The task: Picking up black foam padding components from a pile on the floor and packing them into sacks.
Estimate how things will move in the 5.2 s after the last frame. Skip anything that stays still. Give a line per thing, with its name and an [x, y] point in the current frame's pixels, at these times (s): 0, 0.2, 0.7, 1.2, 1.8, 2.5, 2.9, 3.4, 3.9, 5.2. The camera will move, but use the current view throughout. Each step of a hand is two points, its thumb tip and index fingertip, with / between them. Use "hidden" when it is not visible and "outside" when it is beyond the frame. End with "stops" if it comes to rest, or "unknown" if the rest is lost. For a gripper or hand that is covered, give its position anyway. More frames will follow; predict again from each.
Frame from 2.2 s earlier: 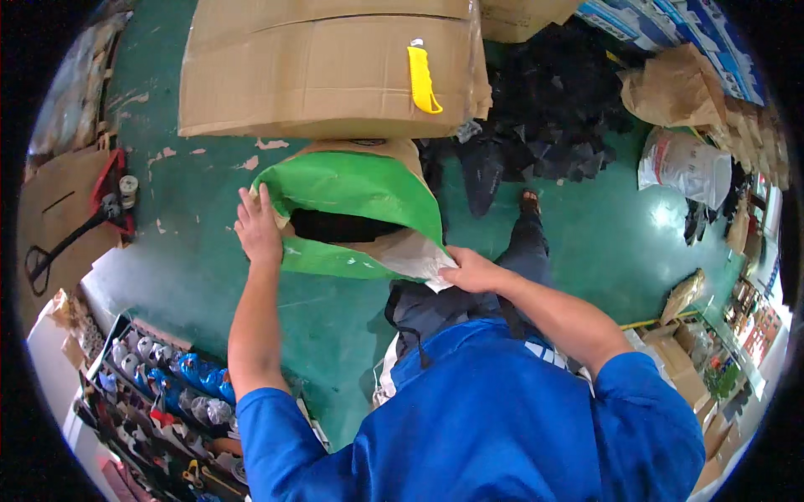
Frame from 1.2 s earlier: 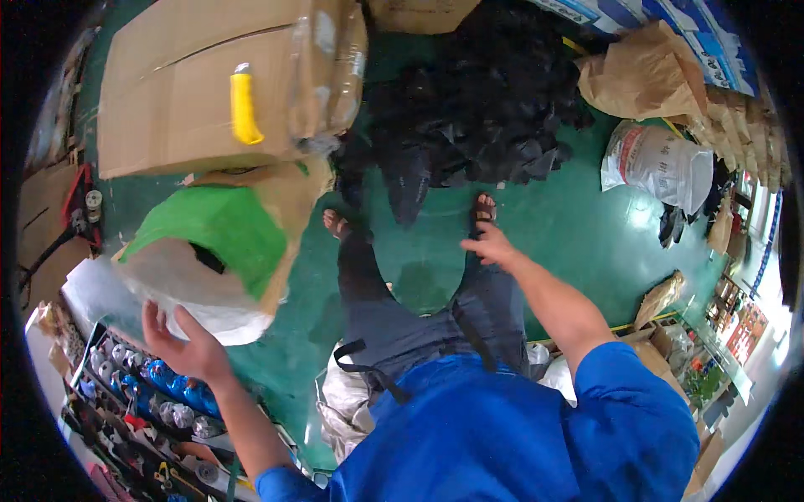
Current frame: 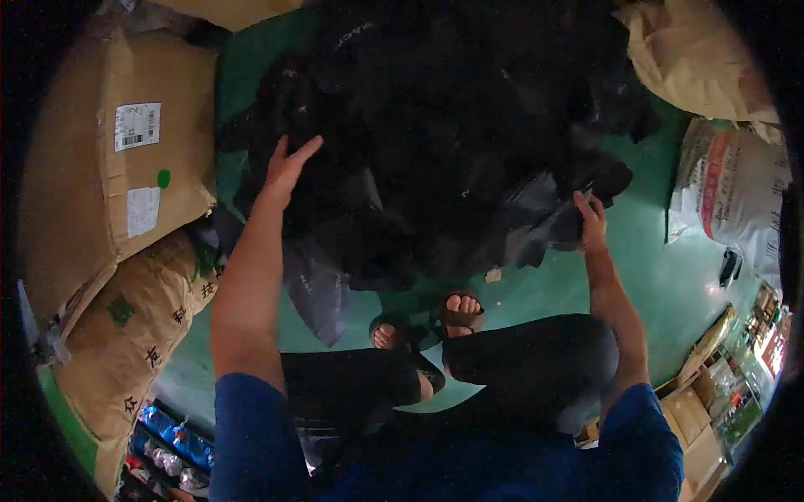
bunch of black foam pads: [440, 201] [457, 191] [490, 185] [495, 201] hidden hidden [75, 410] [78, 416] stops
left hand: [322, 140]/[292, 138] [359, 134]/[327, 130] [469, 152]/[438, 139] [494, 193]/[459, 151] unknown
right hand: [581, 195]/[588, 193] [574, 193]/[584, 193] [551, 172]/[516, 167] [559, 166]/[527, 165] unknown

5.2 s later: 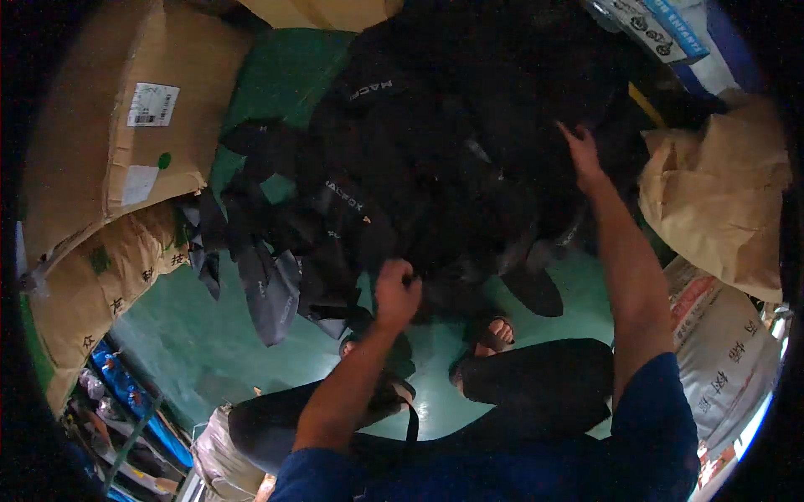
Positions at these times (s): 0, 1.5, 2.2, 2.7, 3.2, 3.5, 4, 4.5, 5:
brown sack with green and white lining: [94, 289] [94, 289] [94, 289] [94, 289] [94, 289] [94, 289] [94, 289] [104, 272] [105, 282]
bunch of black foam pads: [484, 201] [508, 197] hidden hidden hidden hidden hidden hidden hidden
left hand: [415, 276]/[406, 271] [484, 188]/[456, 168] unknown
right hand: [556, 121]/[571, 122] [519, 182]/[495, 188] unknown

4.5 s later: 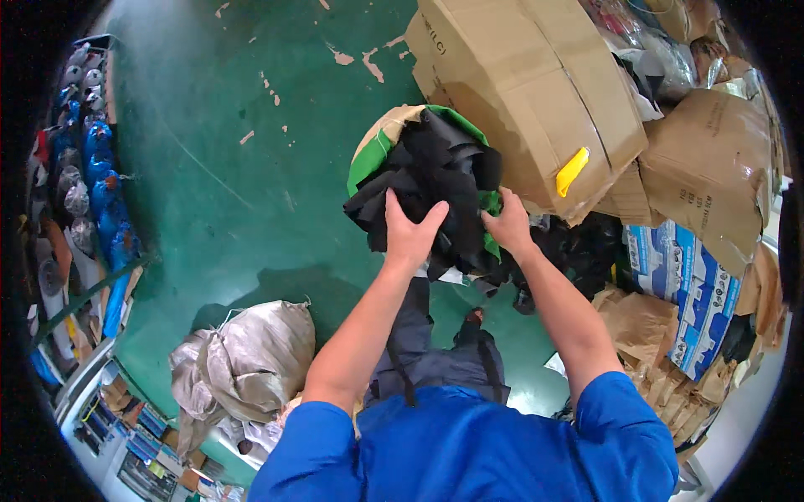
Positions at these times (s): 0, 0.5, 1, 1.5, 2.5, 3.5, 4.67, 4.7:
brown sack with green and white lining: [421, 176] [424, 185] [416, 200] [410, 200] [403, 192] [406, 169] [397, 157] [397, 156]
bunch of black foam pads: [427, 186] [440, 187] [441, 206] [431, 173] [413, 197] [422, 189] stops
left hand: [440, 205]/[395, 188] [432, 212]/[399, 167] [446, 193]/[445, 159] [485, 193]/[487, 171] [457, 196]/[474, 188] [483, 93]/[489, 73] [376, 98]/[385, 80] [374, 106]/[385, 86]
right hand: [487, 205]/[501, 189] [498, 196]/[516, 179] [489, 211]/[491, 205] [500, 211]/[500, 218] [479, 232]/[486, 236] [436, 257]/[431, 257] [410, 267]/[413, 255] [412, 274]/[416, 259]

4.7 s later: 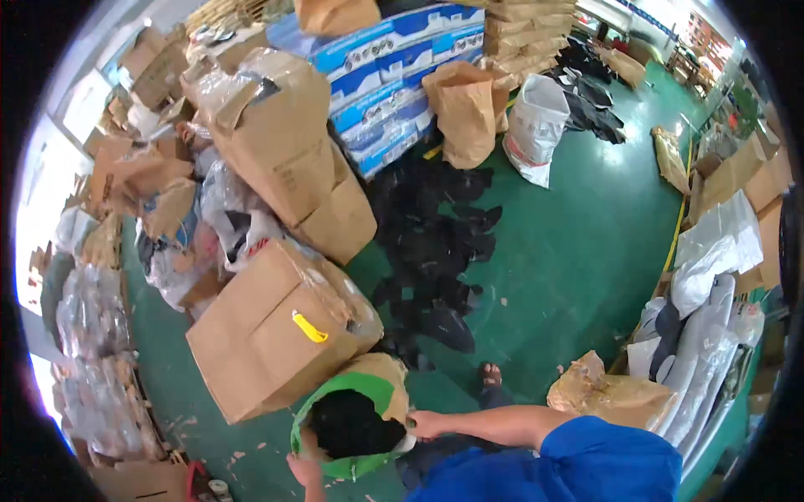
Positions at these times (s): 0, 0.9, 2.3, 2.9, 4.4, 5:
brown sack with green and white lining: [354, 417] [368, 431] [350, 406] [360, 416] [309, 414] [330, 407]
left hand: [307, 452]/[295, 446] [381, 462]/[389, 470] [355, 437]/[361, 436] [379, 453]/[385, 453] [333, 440]/[333, 442] [307, 451]/[318, 450]
right hand: [410, 430]/[405, 422] [564, 358]/[565, 360] [552, 346]/[552, 340] [573, 290]/[571, 288] [364, 411]/[363, 418] [421, 377]/[423, 382]

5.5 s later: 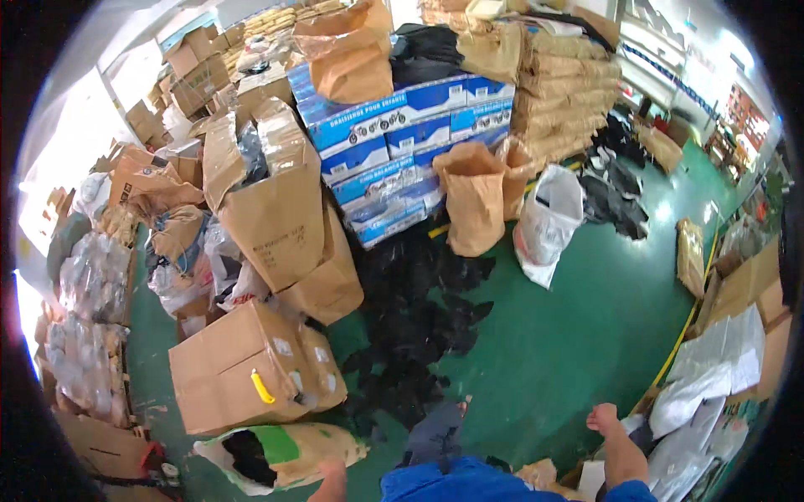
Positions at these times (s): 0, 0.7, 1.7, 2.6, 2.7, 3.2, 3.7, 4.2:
brown paper sack with glossy lining: [348, 53] [351, 46] [361, 65] [371, 68] [367, 72] [352, 81] [364, 73] [370, 74]
left hand: [331, 454]/[328, 460] [364, 69]/[351, 50] [411, 71]/[408, 61] [418, 64]/[405, 48] [397, 57]/[387, 50] [379, 75]/[368, 70] [387, 78]/[377, 80] [372, 68]/[370, 72]
right hand: [593, 409]/[593, 409] [610, 317]/[613, 315] [586, 187]/[585, 191] [411, 45]/[408, 38] [409, 38]/[401, 36] [401, 59]/[398, 65] [407, 47]/[402, 48] [419, 50]/[414, 50]

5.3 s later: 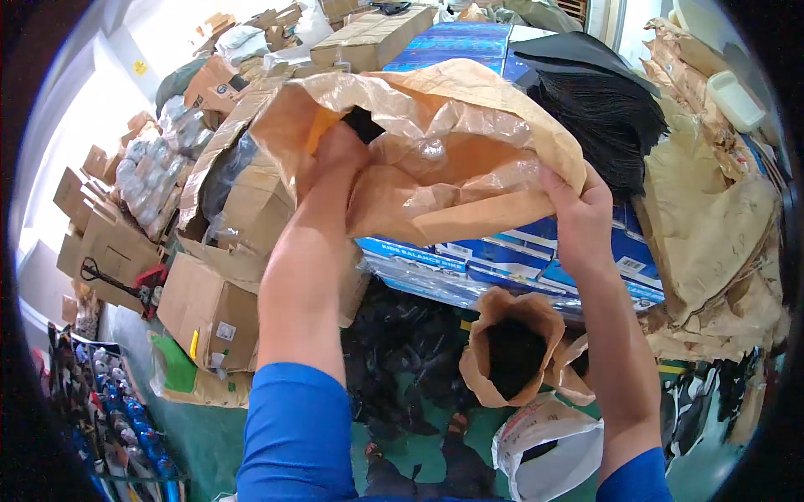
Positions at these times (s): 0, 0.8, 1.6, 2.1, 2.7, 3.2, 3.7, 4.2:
brown paper sack with glossy lining: [425, 148] [414, 145] [426, 201] [426, 201] [426, 201] [426, 201] hidden hidden
left hand: [356, 139]/[349, 139] [401, 193]/[393, 188] [312, 192]/[301, 170] [367, 492]/[367, 487] [306, 445]/[303, 441] [326, 411]/[328, 405] outside outside
right hand: [545, 166]/[543, 156] [537, 157]/[536, 142] [553, 231]/[544, 194] outside outside outside outside outside

